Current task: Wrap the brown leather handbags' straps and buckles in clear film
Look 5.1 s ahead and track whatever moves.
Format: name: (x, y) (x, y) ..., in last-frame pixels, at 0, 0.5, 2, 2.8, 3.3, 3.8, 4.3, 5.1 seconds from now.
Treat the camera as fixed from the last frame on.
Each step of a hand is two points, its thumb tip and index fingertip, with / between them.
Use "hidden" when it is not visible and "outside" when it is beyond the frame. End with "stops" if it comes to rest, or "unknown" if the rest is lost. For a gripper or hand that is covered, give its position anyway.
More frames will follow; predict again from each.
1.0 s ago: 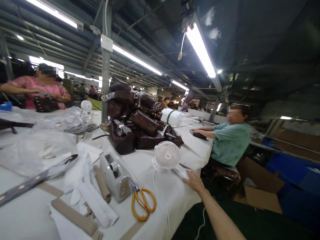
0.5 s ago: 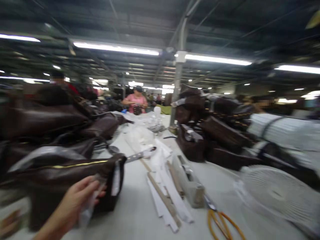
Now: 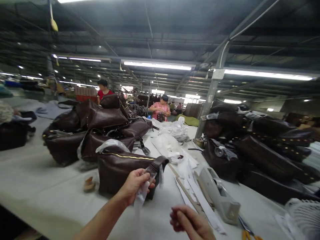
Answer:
brown leather handbag with gold zipper: (127, 173) (120, 173) (114, 172) (122, 174) stops
left hand: (152, 174)/(149, 176) (152, 176)/(152, 180) (156, 169)/(155, 175) (157, 167)/(155, 168) (157, 168)/(154, 169) (158, 170)/(155, 170) (159, 171)/(155, 172) (157, 165)/(155, 169)
right hand: (180, 211)/(171, 208) (153, 164)/(157, 167) (153, 168)/(153, 167) (162, 171)/(160, 169) (160, 173)/(156, 173) (165, 172)/(160, 170) (161, 175)/(160, 177) (159, 169)/(153, 166)

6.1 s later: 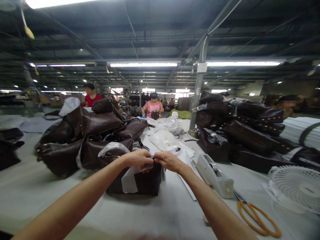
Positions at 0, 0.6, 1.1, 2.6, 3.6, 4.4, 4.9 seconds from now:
brown leather handbag with gold zipper: (134, 177) (131, 174) stops
left hand: (153, 165)/(152, 168) (161, 162)/(157, 172) (161, 169)/(157, 174) (162, 172)/(163, 171) (159, 172)/(159, 176) (161, 171)/(159, 176) (158, 169)/(163, 183)
right hand: (155, 160)/(156, 164) (159, 171)/(157, 172) (160, 171)/(158, 175) (167, 172)/(168, 162) (166, 176)/(161, 170) (165, 177)/(165, 173) (164, 174)/(164, 172)

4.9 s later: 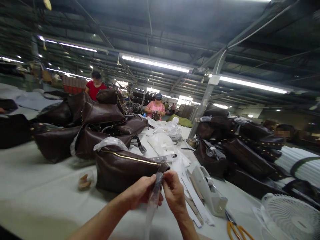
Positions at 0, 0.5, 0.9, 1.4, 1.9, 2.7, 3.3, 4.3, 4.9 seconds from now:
brown leather handbag with gold zipper: (126, 173) (126, 171) (134, 181) (138, 184) (139, 183) (141, 186) (141, 189) (130, 191) (128, 185)
left hand: (158, 173)/(160, 189) (156, 174)/(154, 171) (156, 168)/(150, 172) (153, 174)/(152, 174) unknown
right hand: (162, 179)/(163, 177) (167, 168)/(164, 157) (159, 168)/(153, 167) (166, 175)/(164, 163) (168, 175)/(163, 165) (167, 175)/(163, 163) (170, 177)/(165, 172) (162, 174)/(160, 166) (161, 176)/(158, 172)

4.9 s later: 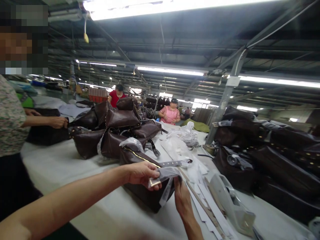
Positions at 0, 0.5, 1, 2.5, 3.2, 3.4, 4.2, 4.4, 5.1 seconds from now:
studded leather strap in clear film: (173, 163) (173, 163) (173, 163) (173, 142) (174, 138) (175, 145) (161, 144) (168, 151) (170, 149)
left hand: (162, 176)/(159, 178) (154, 179)/(161, 177) (147, 162)/(149, 165) (136, 135)/(136, 137) (215, 140)/(202, 140) (197, 132)/(191, 146) (185, 131)/(180, 137) (184, 142)/(180, 147) (184, 137)/(182, 141)
right hand: (176, 177)/(173, 173) (176, 175)/(174, 168) (174, 174)/(172, 170) (225, 147)/(223, 150) (211, 143)/(217, 148) (202, 138)/(199, 143) (181, 129)/(176, 128) (177, 131)/(169, 131) (187, 152)/(180, 150)

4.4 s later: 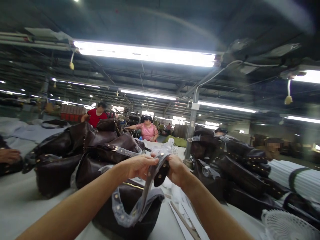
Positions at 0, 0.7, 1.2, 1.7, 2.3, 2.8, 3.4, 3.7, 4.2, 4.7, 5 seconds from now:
studded leather strap in clear film: (152, 171) (153, 168) (157, 171) (161, 177) (150, 170) (153, 170) (156, 172) (159, 176) (165, 179) (173, 173) (176, 180)
left hand: (161, 161)/(160, 166) (162, 156)/(161, 160) (169, 163)/(168, 167) (169, 172)/(168, 177) (162, 158)/(159, 163) (165, 160)/(162, 165) (168, 162)/(161, 166) (169, 168)/(163, 174) (173, 170)/(170, 172) (174, 174)/(176, 176) (180, 182)/(177, 184)
right hand: (156, 152)/(151, 152) (165, 170)/(160, 169) (167, 163)/(166, 160) (170, 161)/(170, 161) (171, 166)/(169, 164) (171, 168)/(168, 168) (172, 168)/(173, 168) (169, 168)/(171, 159) (175, 166)/(174, 165) (179, 169)/(180, 170) (182, 176)/(182, 174)

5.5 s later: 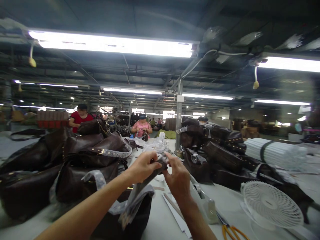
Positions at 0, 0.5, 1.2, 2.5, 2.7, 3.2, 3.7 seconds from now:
studded leather strap in clear film: (153, 173) (149, 172) (144, 167) (150, 180) (143, 186) (105, 238) (93, 223)
left hand: (159, 165)/(154, 166) (160, 163)/(151, 163) (153, 157)/(146, 159) (148, 181)/(152, 176) (146, 176)/(149, 181) (106, 230)/(108, 230) (96, 214)/(99, 212)
right hand: (163, 166)/(163, 157) (159, 160)/(160, 160) (162, 166)/(163, 164) (168, 166)/(162, 169) (156, 172)/(153, 176) (138, 232)/(125, 223) (126, 212)/(118, 208)

